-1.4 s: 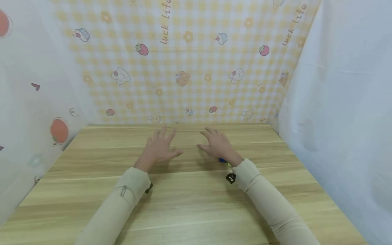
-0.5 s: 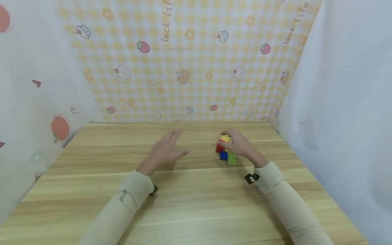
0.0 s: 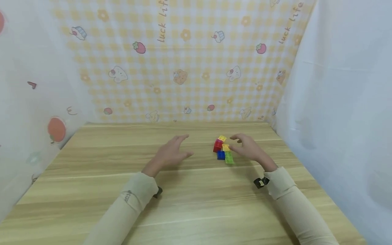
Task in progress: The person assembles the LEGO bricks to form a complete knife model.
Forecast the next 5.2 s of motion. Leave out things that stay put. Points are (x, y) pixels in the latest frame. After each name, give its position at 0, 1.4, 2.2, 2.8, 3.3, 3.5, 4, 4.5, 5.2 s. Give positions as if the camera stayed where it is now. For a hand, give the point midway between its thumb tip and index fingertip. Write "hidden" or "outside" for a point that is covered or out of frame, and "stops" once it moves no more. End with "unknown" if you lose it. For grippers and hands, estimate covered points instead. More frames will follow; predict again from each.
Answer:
red LEGO brick: (217, 146) (217, 146) (220, 145) (212, 147) (198, 148) (194, 150) (186, 152) (182, 154) (180, 157)
left hand: (189, 145) (209, 143) (216, 145) (209, 148) (194, 148) (190, 149) (182, 152) (178, 154) (176, 157)
right hand: (228, 143) (232, 152) (234, 154) (234, 153) (230, 152) (230, 152) (228, 154) (227, 155) (229, 159)

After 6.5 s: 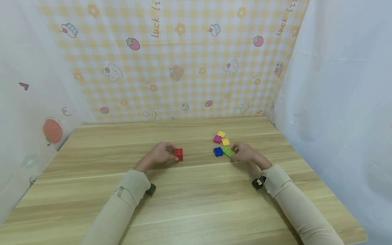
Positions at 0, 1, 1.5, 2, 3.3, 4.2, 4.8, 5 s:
long lime green LEGO brick: (228, 151) (228, 152) (226, 151) (221, 147) (202, 146) (189, 146) (184, 147) (182, 147)
right hand: (229, 156) (230, 156) (227, 153) (223, 149) (203, 147) (191, 147) (185, 148) (184, 148)

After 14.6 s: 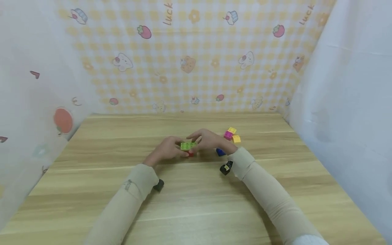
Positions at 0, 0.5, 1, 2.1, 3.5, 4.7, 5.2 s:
blue LEGO brick: (220, 152) (220, 152) (220, 152) (220, 152) (218, 151) (201, 142) (194, 142)
right hand: (185, 146) (197, 144) (210, 141) (224, 148) (217, 151) (198, 142) (190, 143)

